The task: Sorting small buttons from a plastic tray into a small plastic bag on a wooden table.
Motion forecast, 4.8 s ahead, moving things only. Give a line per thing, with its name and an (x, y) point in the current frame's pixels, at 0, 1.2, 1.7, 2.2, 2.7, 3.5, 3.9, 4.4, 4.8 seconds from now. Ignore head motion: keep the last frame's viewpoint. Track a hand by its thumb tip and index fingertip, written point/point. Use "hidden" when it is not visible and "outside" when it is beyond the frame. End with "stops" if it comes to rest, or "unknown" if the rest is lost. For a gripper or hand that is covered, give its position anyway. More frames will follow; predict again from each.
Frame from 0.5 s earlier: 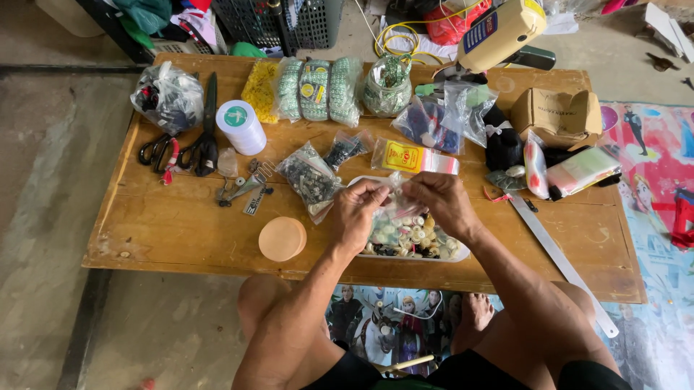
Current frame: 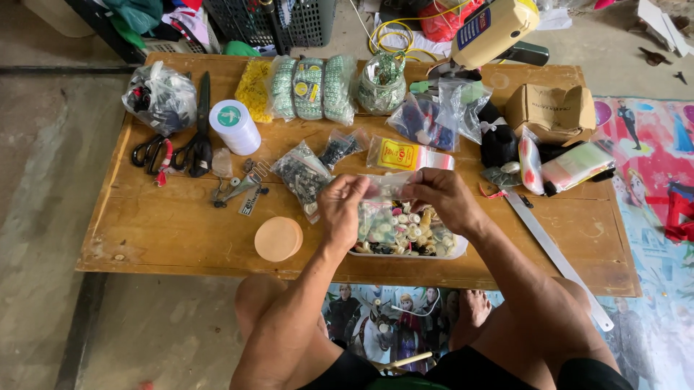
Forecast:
left hand: (366, 178)/(372, 183) (409, 206)/(406, 208) (394, 201)/(397, 205) (401, 203)/(380, 206) (404, 227)/(397, 194) (402, 224)/(398, 199) (407, 219)/(402, 203) (403, 216)/(387, 197) (402, 221)/(393, 204)
right hand: (404, 190)/(403, 190) (401, 207)/(401, 195) (401, 201)/(406, 184) (394, 209)/(394, 194) (397, 204)/(397, 202) (386, 229)/(388, 217) (391, 225)/(386, 207) (437, 234)/(445, 218) (436, 216)/(435, 212)

